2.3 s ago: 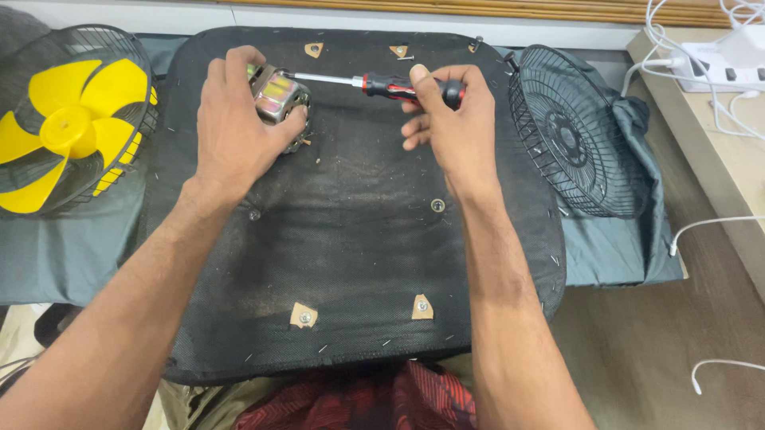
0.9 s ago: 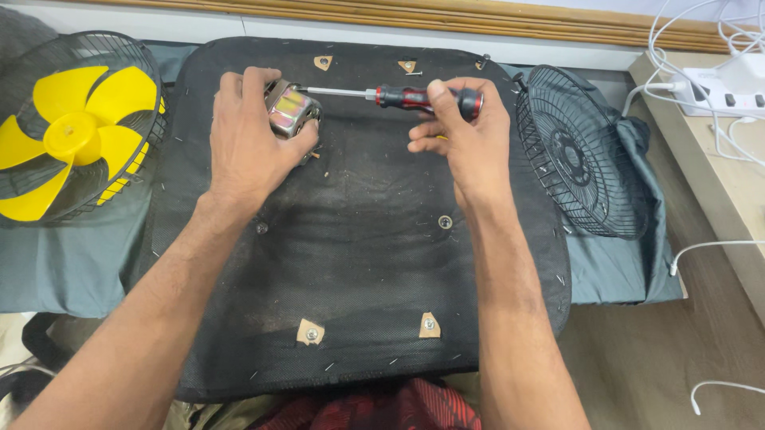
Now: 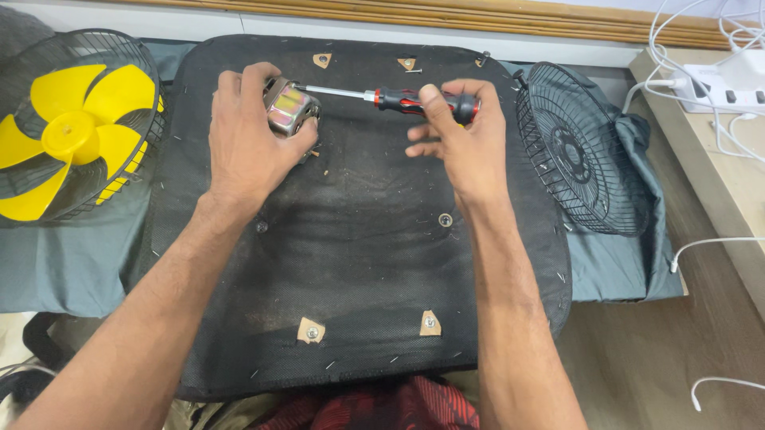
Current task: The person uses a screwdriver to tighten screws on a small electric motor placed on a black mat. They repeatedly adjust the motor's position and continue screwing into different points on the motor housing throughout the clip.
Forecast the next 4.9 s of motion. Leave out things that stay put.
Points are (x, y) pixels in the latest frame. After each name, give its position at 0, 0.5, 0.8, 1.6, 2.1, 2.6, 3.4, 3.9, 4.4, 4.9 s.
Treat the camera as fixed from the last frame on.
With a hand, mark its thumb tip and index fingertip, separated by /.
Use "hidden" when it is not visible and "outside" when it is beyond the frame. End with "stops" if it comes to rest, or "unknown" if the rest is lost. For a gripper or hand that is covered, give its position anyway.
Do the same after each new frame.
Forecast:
right hand: (430, 95)/(444, 89) (419, 104)/(447, 79) (435, 89)/(444, 91) (441, 86)/(444, 95) (433, 85)/(444, 78) (433, 76)/(448, 64) (439, 81)/(439, 88) (430, 91)/(437, 89) (427, 86)/(433, 93) (428, 85)/(438, 77)

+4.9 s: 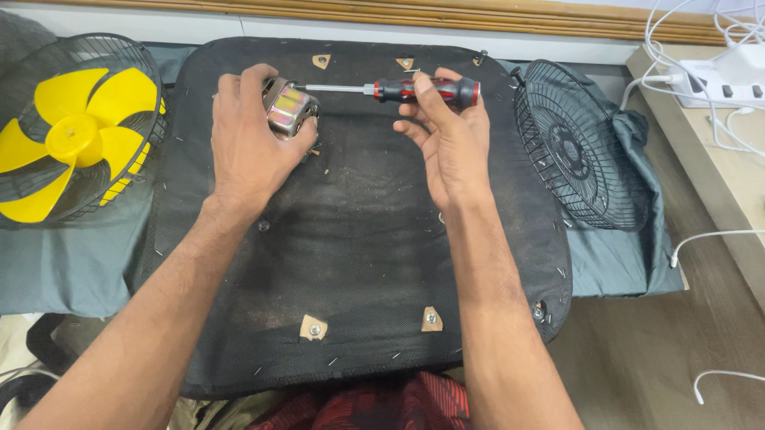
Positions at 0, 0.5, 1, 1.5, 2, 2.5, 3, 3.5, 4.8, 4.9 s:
small metal electric motor: (288, 107) (287, 109) (289, 110) (277, 115) (276, 119) (274, 119) (278, 112) (278, 123) stops
red and black screwdriver: (396, 90) (394, 84) (395, 84) (412, 94) (390, 147) (430, 165) (432, 163) (432, 160) (386, 142) (385, 140)
left hand: (307, 125)/(271, 75) (307, 125)/(271, 73) (308, 126)/(271, 75) (302, 149)/(249, 76) (280, 158)/(241, 125) (306, 152)/(238, 107) (274, 107)/(253, 117) (293, 103)/(224, 96) (247, 134)/(229, 120) (249, 137)/(229, 119)
right hand: (426, 83)/(436, 75) (422, 82)/(437, 69) (428, 77)/(433, 72) (452, 81)/(450, 80) (436, 133)/(429, 133) (475, 147)/(470, 159) (475, 145)/(468, 153) (474, 144)/(467, 152) (431, 127)/(419, 131) (436, 123)/(421, 127)

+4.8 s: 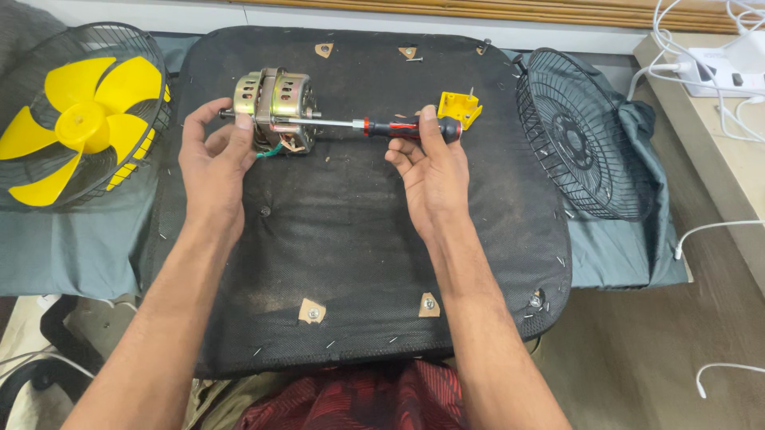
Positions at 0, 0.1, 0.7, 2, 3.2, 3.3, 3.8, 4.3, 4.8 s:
red and black screwdriver: (384, 128) (383, 125) (381, 110) (378, 104) stops
left hand: (245, 120)/(227, 106) (247, 123)/(227, 105) (241, 119)/(221, 108) (239, 119)/(214, 110) (243, 130)/(234, 114) (240, 126)/(235, 113) (237, 116)/(228, 109) (240, 113)/(216, 78) (245, 114)/(228, 82)
right hand: (429, 112)/(417, 116) (434, 107)/(419, 113) (422, 100)/(422, 91) (416, 95)/(427, 76) (431, 85)/(422, 80) (427, 88)/(422, 82) (419, 85)/(423, 79) (418, 93)/(430, 74) (422, 88)/(434, 74)

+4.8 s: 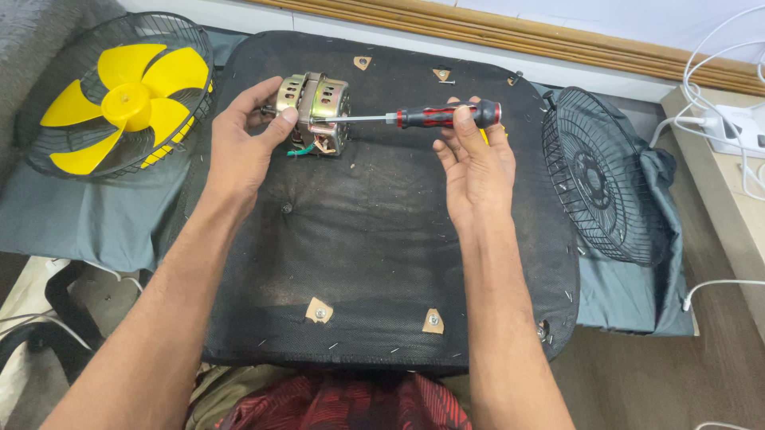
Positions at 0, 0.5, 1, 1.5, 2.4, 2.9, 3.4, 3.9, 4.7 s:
red and black screwdriver: (417, 117) (419, 132) (415, 138) (415, 132) (416, 134) (416, 133) (417, 130) (417, 130) (422, 117)
left hand: (292, 116)/(279, 85) (290, 117)/(282, 89) (283, 106)/(280, 85) (283, 107)/(280, 88) (285, 114)/(278, 88) (287, 112)/(279, 89) (280, 111)/(259, 115) (282, 119)/(285, 117) (281, 114)/(286, 111)
right hand: (463, 111)/(473, 100) (460, 119)/(460, 112) (457, 129)/(466, 116) (456, 143)/(470, 112) (459, 121)/(454, 125) (456, 125)/(461, 113) (459, 121)/(461, 106) (460, 131)/(464, 107) (459, 115)/(467, 94)

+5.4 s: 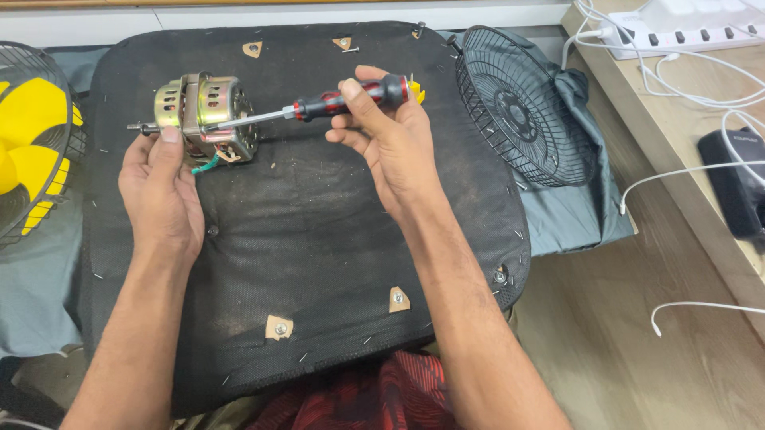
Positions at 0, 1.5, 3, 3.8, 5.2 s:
small metal electric motor: (203, 118) (204, 118) (215, 107) stops
left hand: (167, 132)/(169, 120) (163, 127)/(167, 120) (170, 113)/(182, 107) (176, 121)/(180, 105) (176, 124)/(180, 108)

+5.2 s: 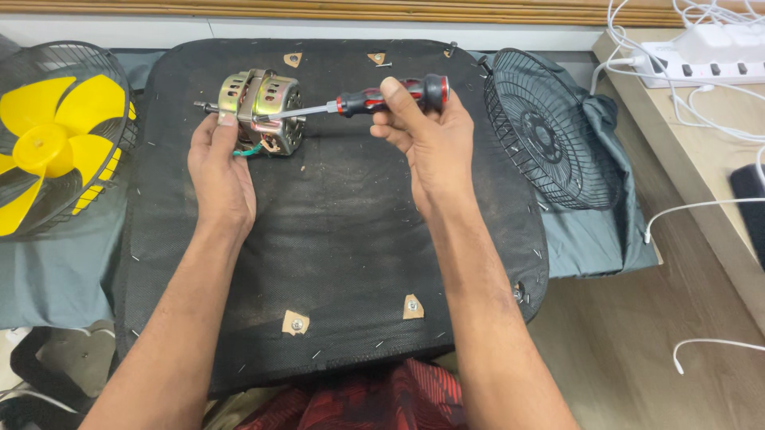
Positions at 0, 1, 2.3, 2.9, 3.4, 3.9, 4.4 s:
red and black screwdriver: (361, 103) (368, 107) (361, 109) (362, 123) (360, 136) stops
right hand: (391, 86)/(404, 86) (389, 98)/(399, 98) (396, 112)/(405, 86) (389, 140)/(401, 105) (385, 159)/(397, 127) (391, 128)/(407, 158) (383, 144)/(401, 130)

